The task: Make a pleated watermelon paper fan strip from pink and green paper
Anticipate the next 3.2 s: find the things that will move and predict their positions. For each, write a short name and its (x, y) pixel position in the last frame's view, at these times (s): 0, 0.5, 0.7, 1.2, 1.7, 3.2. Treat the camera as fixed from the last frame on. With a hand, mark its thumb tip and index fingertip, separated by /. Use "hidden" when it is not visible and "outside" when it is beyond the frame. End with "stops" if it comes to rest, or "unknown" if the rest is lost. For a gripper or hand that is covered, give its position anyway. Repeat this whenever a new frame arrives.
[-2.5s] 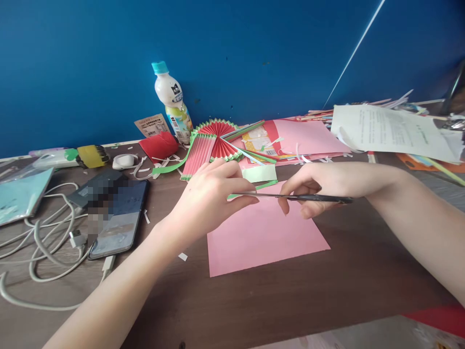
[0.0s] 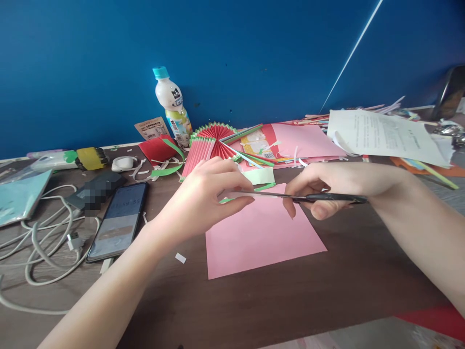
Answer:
green paper strip: (225, 200) (226, 201) (226, 201) (235, 204) stops
left hand: (249, 195)/(250, 196) (249, 198)/(252, 197) (250, 198)/(255, 199) (251, 203)/(258, 203) stops
right hand: (302, 218)/(293, 218) (307, 223)/(296, 221) (308, 223)/(296, 222) (308, 228)/(295, 227) (305, 227)/(293, 227) unknown

